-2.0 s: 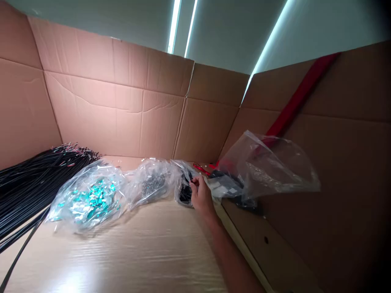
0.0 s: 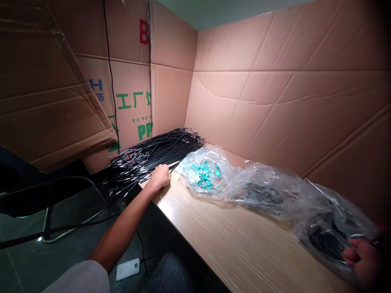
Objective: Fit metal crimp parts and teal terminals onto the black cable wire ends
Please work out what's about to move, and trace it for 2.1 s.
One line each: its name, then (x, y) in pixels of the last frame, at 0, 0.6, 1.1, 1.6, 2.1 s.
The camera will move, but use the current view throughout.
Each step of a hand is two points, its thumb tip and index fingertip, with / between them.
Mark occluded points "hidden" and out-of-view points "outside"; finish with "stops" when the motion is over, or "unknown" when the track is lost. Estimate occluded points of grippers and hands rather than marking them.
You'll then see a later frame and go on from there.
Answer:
black cable with stripped ends: (173, 168) (170, 156) (168, 149) (163, 147) (156, 136)
left hand: (168, 177)/(168, 178) (171, 166)/(173, 162) (168, 163)/(169, 161) (159, 158)/(161, 159) (152, 144)/(152, 141)

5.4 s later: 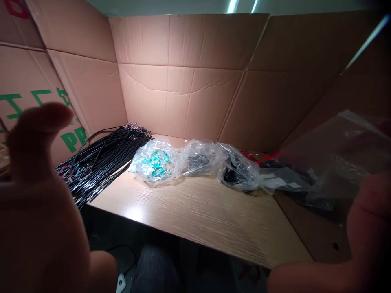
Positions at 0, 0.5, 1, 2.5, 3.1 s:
small black cutting pliers: hidden hidden (258, 171) (219, 198) (241, 157)
black cable with white label: hidden hidden (118, 154) (158, 185) (179, 225)

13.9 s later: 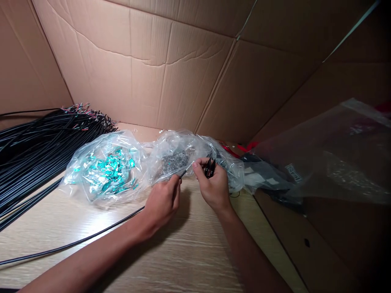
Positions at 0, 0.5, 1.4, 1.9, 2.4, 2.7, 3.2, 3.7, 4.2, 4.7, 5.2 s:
small black cutting pliers: (210, 168) (206, 176) (198, 179) (213, 168) (211, 169) (204, 171) (206, 171) (207, 175) (205, 177) (189, 180) (201, 178)
black cable with white label: (107, 230) (104, 229) (107, 226) (104, 227) (99, 228) (99, 227) (99, 228) (104, 223) (104, 228) (102, 232) (97, 233)
left hand: (178, 182)/(179, 188) (180, 178)/(181, 186) (181, 179)/(181, 188) (189, 178)/(185, 191) (192, 177)/(182, 192) (189, 174)/(182, 189) (189, 176)/(181, 189) (190, 177)/(183, 190) (183, 174)/(182, 183) (182, 177)/(181, 187) (188, 172)/(183, 183)
right hand: (193, 160)/(194, 165) (188, 169)/(189, 168) (185, 170)/(185, 173) (200, 166)/(187, 162) (195, 165)/(188, 166) (190, 166)/(184, 169) (191, 168)/(184, 170) (195, 167)/(191, 169) (187, 169)/(184, 164) (187, 174)/(181, 171) (186, 168)/(185, 167)

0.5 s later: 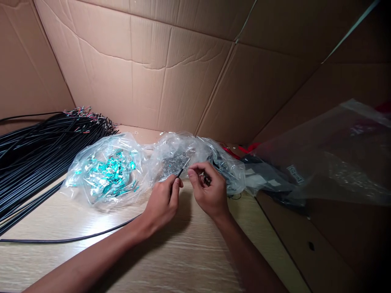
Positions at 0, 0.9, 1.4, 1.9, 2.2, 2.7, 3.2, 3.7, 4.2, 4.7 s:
small black cutting pliers: (206, 178) (199, 181) (213, 170) (211, 172) (204, 173) (207, 173) (207, 178) (205, 179) (189, 183) (202, 180)
black cable with white label: (104, 233) (106, 230) (104, 230) (99, 231) (99, 231) (99, 231) (104, 227) (104, 232) (102, 236) (96, 237)
left hand: (180, 180)/(181, 189) (181, 181)/(181, 191) (189, 181)/(185, 194) (192, 179)/(182, 195) (189, 177)/(182, 191) (189, 179)/(181, 192) (190, 180)/(184, 193) (183, 176)/(182, 186) (182, 179)/(181, 190) (188, 174)/(183, 185)
right hand: (188, 171)/(189, 170) (185, 172)/(185, 176) (200, 168)/(187, 164) (194, 168)/(188, 169) (190, 168)/(184, 171) (190, 171)/(184, 172) (195, 170)/(191, 171) (187, 172)/(185, 166) (187, 176)/(181, 173) (186, 170)/(185, 169)

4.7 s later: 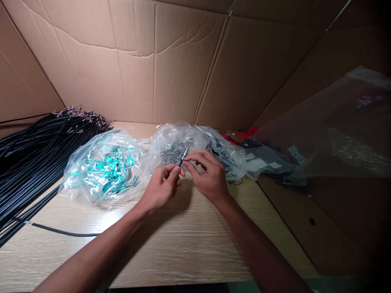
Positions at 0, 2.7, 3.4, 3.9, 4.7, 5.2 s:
small black cutting pliers: (202, 169) (193, 157) (191, 147) (190, 145) (194, 145) (194, 145)
black cable with white label: (101, 234) (117, 235) (136, 227) (139, 230) stops
left hand: (187, 165)/(184, 176) (175, 157)/(177, 162) (174, 151)/(177, 152) (176, 150)/(178, 151) (173, 155)/(179, 158) (174, 157)/(181, 162)
right hand: (186, 161)/(184, 160) (185, 154)/(187, 160) (181, 142)/(186, 153) (179, 144)/(189, 153) (182, 145)/(187, 152) (183, 145)/(187, 154)

